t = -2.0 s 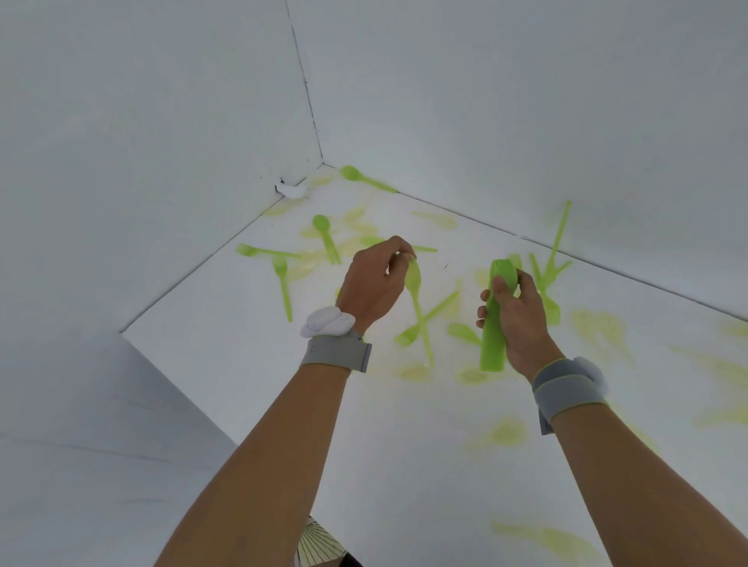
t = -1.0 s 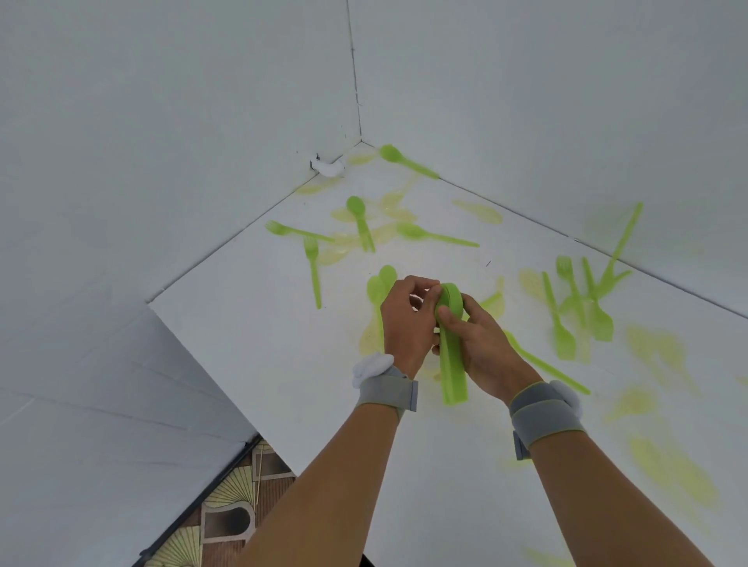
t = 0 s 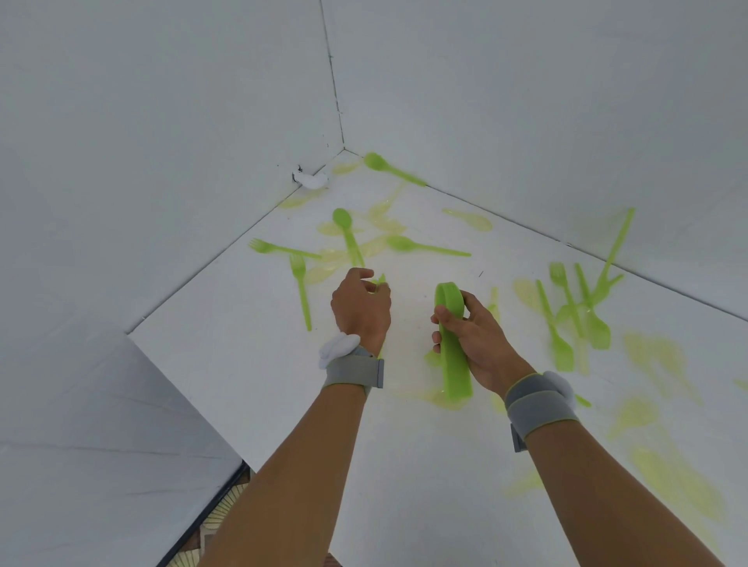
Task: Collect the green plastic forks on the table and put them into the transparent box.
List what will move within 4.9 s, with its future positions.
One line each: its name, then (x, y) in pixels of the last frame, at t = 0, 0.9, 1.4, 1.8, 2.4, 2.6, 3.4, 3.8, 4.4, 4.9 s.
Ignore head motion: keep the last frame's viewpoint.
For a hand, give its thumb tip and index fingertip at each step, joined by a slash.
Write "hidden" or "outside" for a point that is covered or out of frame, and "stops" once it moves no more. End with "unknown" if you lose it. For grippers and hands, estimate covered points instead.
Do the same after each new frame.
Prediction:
stack of green plastic spoons: (453, 341) (461, 340) (458, 340) (444, 325) (455, 316) (452, 327) (458, 304) (454, 294) (466, 318) (434, 337)
green plastic spoon: (381, 283) (381, 283) (381, 283) (379, 294) (431, 294) (438, 307) hidden hidden hidden hidden
green plastic spoon: (425, 248) (425, 248) (425, 248) (425, 248) (425, 248) (425, 248) (428, 250) (416, 265) (444, 306) (414, 337)
left hand: (382, 284)/(374, 275) (431, 289)/(435, 302) (428, 290)/(435, 300) (384, 292)/(371, 285) (416, 267)/(421, 269) (427, 288)/(432, 294) (409, 228)/(395, 252) (398, 244)/(396, 258) (444, 274)/(436, 277) (424, 294)/(419, 308)
right hand: (432, 308)/(437, 297) (438, 309)/(442, 288) (432, 312)/(435, 292) (423, 297)/(431, 281) (442, 285)/(447, 271) (440, 295)/(440, 280) (447, 271)/(451, 261) (445, 262)/(450, 252) (455, 284)/(458, 271) (424, 297)/(423, 286)

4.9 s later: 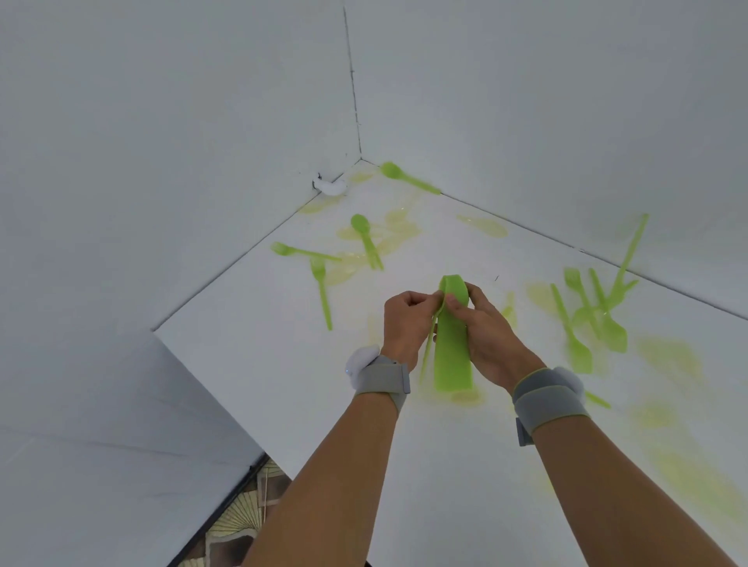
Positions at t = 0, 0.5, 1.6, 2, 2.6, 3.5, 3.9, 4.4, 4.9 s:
stack of green plastic spoons: (452, 334) (415, 290) (406, 263) (409, 270) (406, 271) (406, 252) (405, 248) (405, 247) (409, 233)
green plastic spoon: (367, 240) (367, 240) (369, 227) (384, 249) (398, 260) hidden hidden hidden hidden
green plastic spoon: (366, 242) (366, 242) (366, 242) (366, 242) (366, 242) (376, 245) (391, 222) (403, 248) hidden
left hand: (442, 294)/(437, 307) (409, 250)/(399, 262) (353, 201)/(357, 196) (387, 218)/(388, 216) (406, 228)/(405, 232) (363, 212)/(362, 211) (384, 181)/(389, 185) (404, 205)/(405, 207) (410, 199)/(408, 203)
right hand: (443, 296)/(441, 285) (407, 257)/(410, 246) (399, 233)/(406, 229) (402, 239)/(409, 232) (401, 235)/(401, 227) (395, 228)/(409, 213) (396, 224)/(406, 208) (397, 209)/(404, 206) (398, 206)/(408, 193)

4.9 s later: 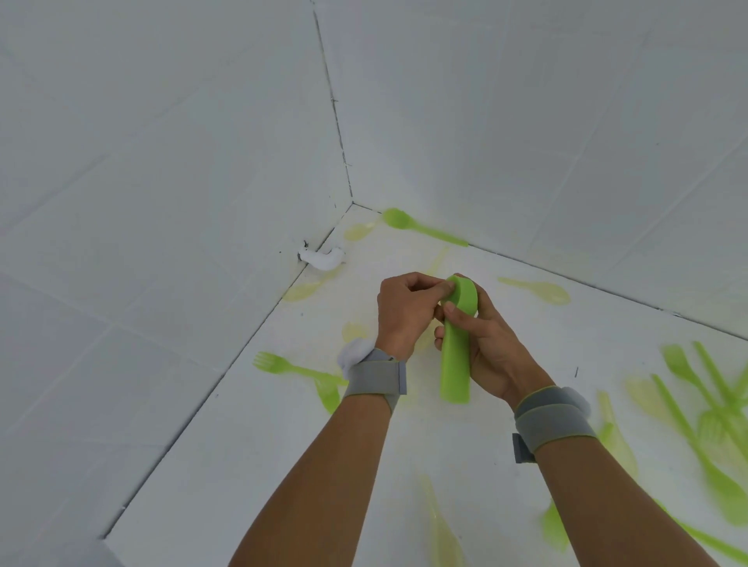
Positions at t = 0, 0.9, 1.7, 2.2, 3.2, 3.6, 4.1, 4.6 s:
stack of green plastic spoons: (457, 340) (465, 313) (497, 363) (507, 408) (512, 425) (515, 444) outside outside
green plastic spoon: (422, 228) (417, 243) (420, 251) (419, 333) (498, 388) hidden hidden hidden
left hand: (448, 285)/(446, 290) (394, 230)/(386, 222) (370, 241)/(376, 232) (423, 303)/(431, 295) (499, 351)/(501, 347) (486, 362)/(493, 361) (642, 503)/(652, 506) outside
right hand: (440, 310)/(443, 276) (447, 282)/(457, 255) (477, 326)/(490, 297) (485, 372)/(500, 336) (502, 380)/(508, 342) (498, 397)/(505, 358) outside/(730, 544) outside

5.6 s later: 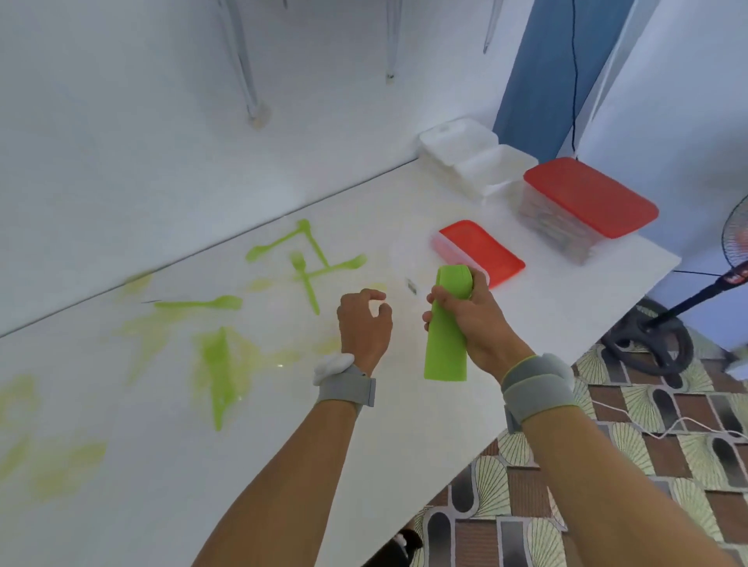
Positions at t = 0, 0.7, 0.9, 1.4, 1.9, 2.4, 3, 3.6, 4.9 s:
stack of green plastic spoons: (448, 325) (429, 291) (418, 297) (406, 299) (405, 297) (407, 297) (407, 297) (410, 297) (435, 288)
left hand: (381, 306)/(384, 298) (398, 293)/(377, 282) (398, 292)/(376, 282) (397, 287)/(376, 280) (394, 291)/(375, 282) (395, 292)/(375, 282) (395, 291)/(375, 281) (395, 291)/(375, 281) (326, 269)/(326, 271)
right hand: (432, 293)/(447, 272) (413, 259)/(424, 240) (408, 264)/(418, 249) (409, 268)/(421, 243) (413, 274)/(419, 250) (427, 260)/(427, 253) (410, 263)/(418, 250) (411, 265)/(419, 268) (357, 271)/(353, 273)

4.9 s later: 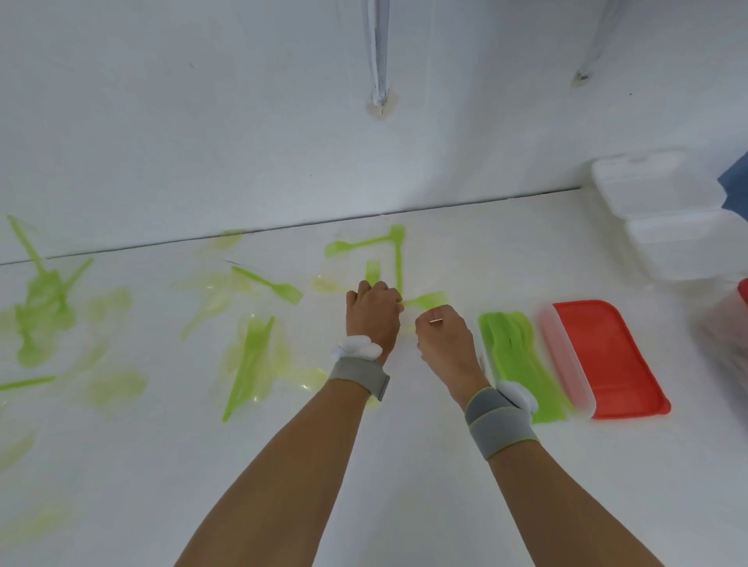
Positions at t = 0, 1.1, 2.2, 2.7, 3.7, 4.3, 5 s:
green plastic fork: (416, 303) (423, 325) (416, 286) (415, 290) (435, 278) (429, 277) (412, 279)
green plastic fork: (373, 274) (374, 278) (416, 278) (415, 287) hidden hidden hidden
green plastic fork: (399, 255) (399, 255) (399, 255) (399, 255) (398, 244) (414, 255) (411, 279)
left hand: (395, 297)/(397, 297) (373, 290)/(364, 287) (416, 283)/(412, 273) (411, 283)/(409, 278) (404, 234)/(391, 232) (416, 248)/(419, 247) (410, 261)/(411, 266)
right hand: (424, 320)/(419, 319) (421, 283)/(410, 285) (425, 257)/(403, 265) (417, 274)/(402, 262) (435, 254)/(420, 249) (435, 249)/(415, 248) (421, 248)/(396, 250)

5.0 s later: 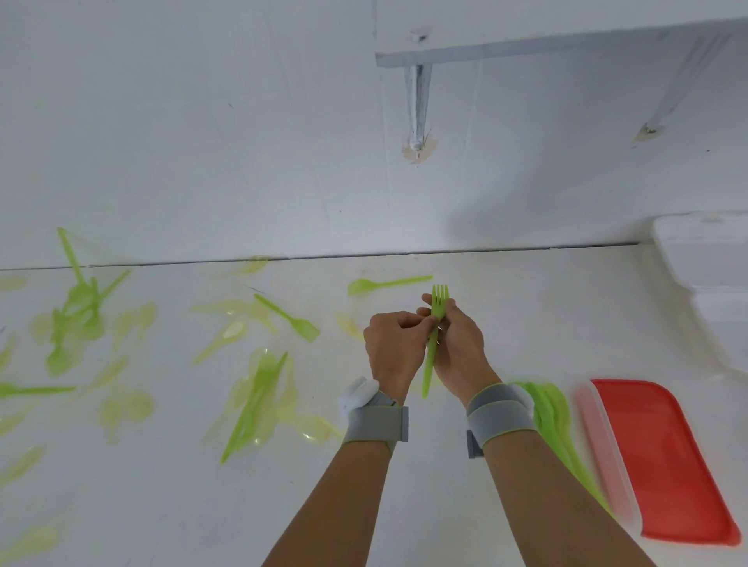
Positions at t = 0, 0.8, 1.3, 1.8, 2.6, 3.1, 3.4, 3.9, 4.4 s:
green plastic fork: (434, 337) (431, 327) (442, 338) (395, 395) (315, 415) (304, 406) (311, 382) (327, 391) (304, 407)
green plastic fork: (387, 283) (384, 286) (398, 341) (394, 394) hidden hidden hidden hidden hidden
green plastic fork: (257, 395) (257, 395) (257, 395) (257, 395) (251, 385) (271, 372) (308, 378) hidden hidden
green plastic fork: (252, 412) (252, 412) (252, 412) (252, 412) (252, 412) (252, 412) (252, 412) (262, 393) (257, 405)
left hand: (434, 317)/(434, 322) (351, 285)/(360, 279) (373, 304)/(389, 292) (374, 347)/(377, 328) (238, 406)/(244, 400) (258, 391)/(260, 380) (293, 397)/(297, 391) (257, 404)/(258, 398) (232, 444)/(235, 434)
right hand: (447, 302)/(420, 301) (439, 293)/(415, 291) (448, 306)/(423, 299) (391, 349)/(373, 355) (313, 383)/(288, 377) (309, 372)/(287, 369) (320, 358)/(298, 353) (333, 356)/(314, 351) (301, 371)/(282, 368)

